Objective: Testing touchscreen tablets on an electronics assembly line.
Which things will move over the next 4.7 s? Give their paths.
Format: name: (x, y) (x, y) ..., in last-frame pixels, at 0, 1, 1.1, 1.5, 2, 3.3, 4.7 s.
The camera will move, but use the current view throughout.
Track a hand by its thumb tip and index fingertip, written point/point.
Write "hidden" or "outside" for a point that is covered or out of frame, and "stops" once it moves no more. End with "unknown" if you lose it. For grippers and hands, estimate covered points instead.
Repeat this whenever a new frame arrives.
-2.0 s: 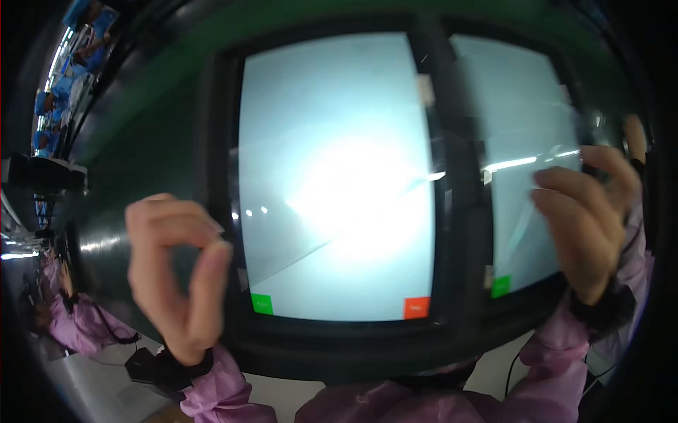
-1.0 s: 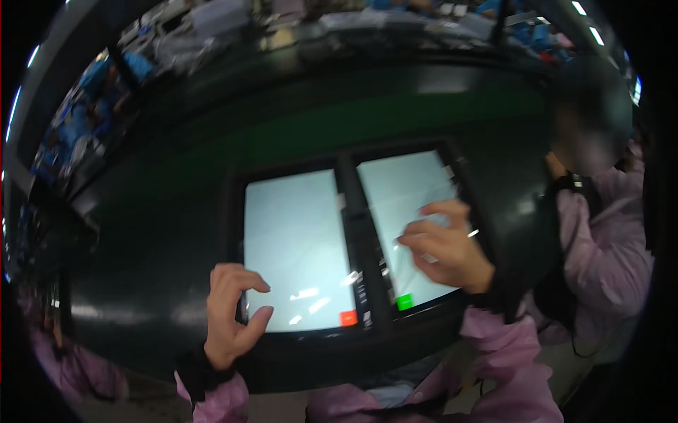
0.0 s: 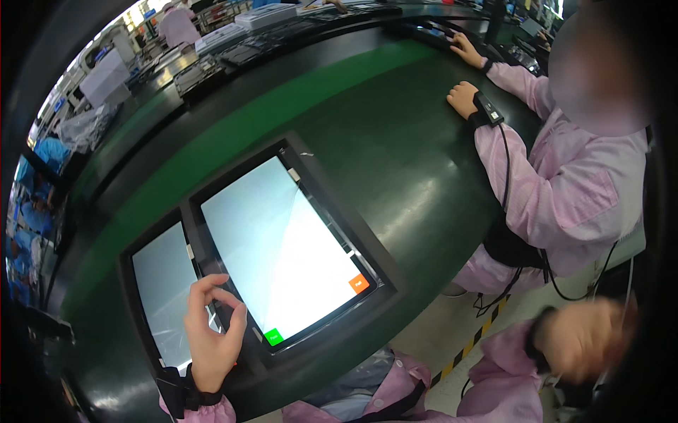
left hand: (239, 312)/(224, 281) outside/(324, 417) (269, 418)/(274, 409) (171, 371)/(141, 350) (181, 376)/(145, 350) (143, 318)/(133, 296) (183, 347)/(177, 315)
right hand: (573, 278)/(598, 258) (424, 240)/(428, 210) (415, 251)/(415, 217) (317, 339)/(282, 331) (323, 346)/(301, 343) (276, 229)/(249, 217) (285, 249)/(262, 239)

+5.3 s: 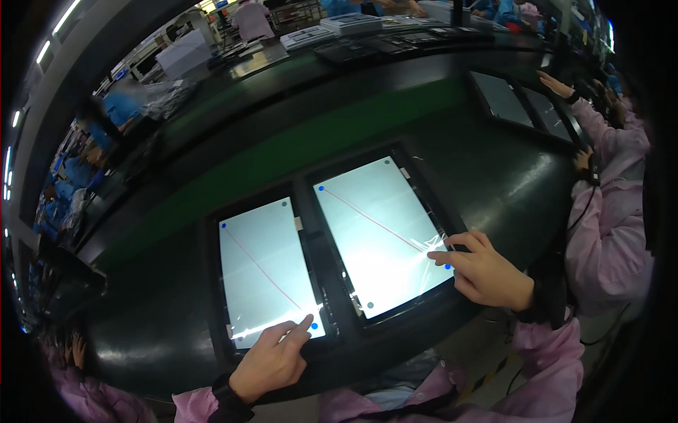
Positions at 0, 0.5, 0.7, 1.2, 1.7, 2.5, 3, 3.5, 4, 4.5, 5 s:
left hand: (295, 354)/(309, 318) (297, 358)/(307, 336) (300, 359)/(310, 338) (306, 352)/(312, 341) (265, 323)/(273, 303) (264, 226)/(274, 202) (262, 234)/(272, 212) (244, 304)/(249, 282) (237, 354)/(242, 329) (236, 359)/(241, 338) (257, 367)/(240, 343)
right hand: (459, 276)/(435, 258) (466, 285)/(451, 265) (466, 287)/(452, 266) (465, 287)/(452, 268) (457, 252)/(443, 231) (404, 180)/(391, 165) (404, 185)/(393, 173) (402, 264)/(381, 245) (403, 311)/(374, 291) (404, 312)/(377, 301) (418, 330)/(416, 320)

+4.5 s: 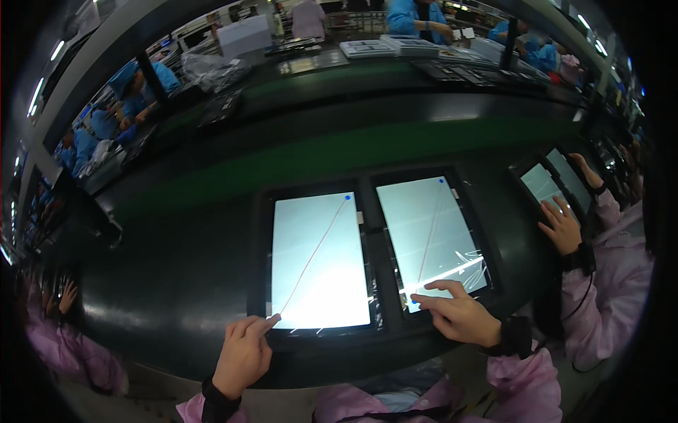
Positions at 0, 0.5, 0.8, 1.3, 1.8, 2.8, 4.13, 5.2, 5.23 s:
black tray holding two tablets: (379, 252) (379, 248) (386, 237) (371, 134) (242, 158) stops
left hand: (261, 340)/(276, 319) (284, 350)/(276, 324) (293, 349)/(281, 327) (295, 207)/(293, 194) (312, 211)/(312, 194) (549, 379)/(535, 414) (608, 317)/(582, 329) (571, 403)/(552, 404) (564, 415)/(545, 414)
right hand: (434, 316)/(415, 301) (444, 334)/(446, 322) (447, 320)/(458, 313) (392, 185)/(397, 174) (371, 201)/(368, 180) (462, 291)/(459, 274) (577, 309)/(575, 316) (572, 298)/(569, 304) (572, 298)/(568, 304)

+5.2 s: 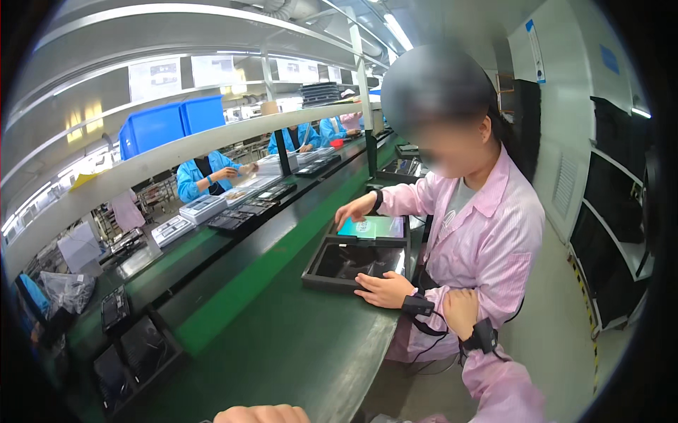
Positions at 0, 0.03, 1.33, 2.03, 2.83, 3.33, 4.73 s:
left hand: outside outside outside/(285, 404) (214, 377)/(159, 346) (241, 387)/(223, 369) (242, 389)/(224, 372) (246, 392)/(228, 373)
right hand: (444, 296)/(446, 300) (444, 296)/(446, 301) (323, 389)/(317, 378) (322, 390)/(319, 381) (325, 391)/(321, 382) (326, 393)/(322, 384) (265, 403)/(261, 393)

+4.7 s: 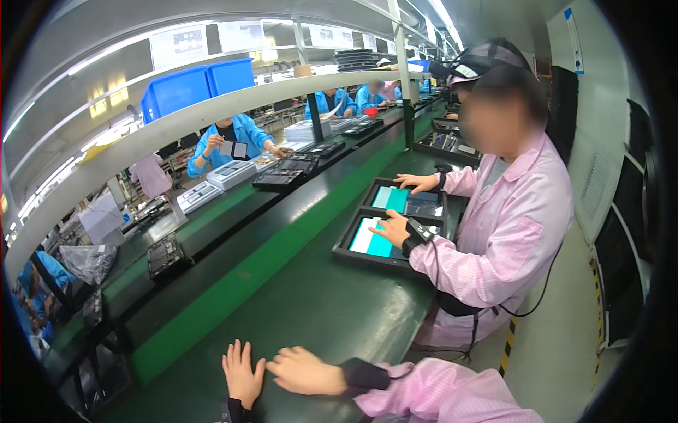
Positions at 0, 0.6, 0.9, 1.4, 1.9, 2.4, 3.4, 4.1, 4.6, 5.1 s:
right hand: (281, 379)/(277, 368) (241, 360)/(234, 350) stops

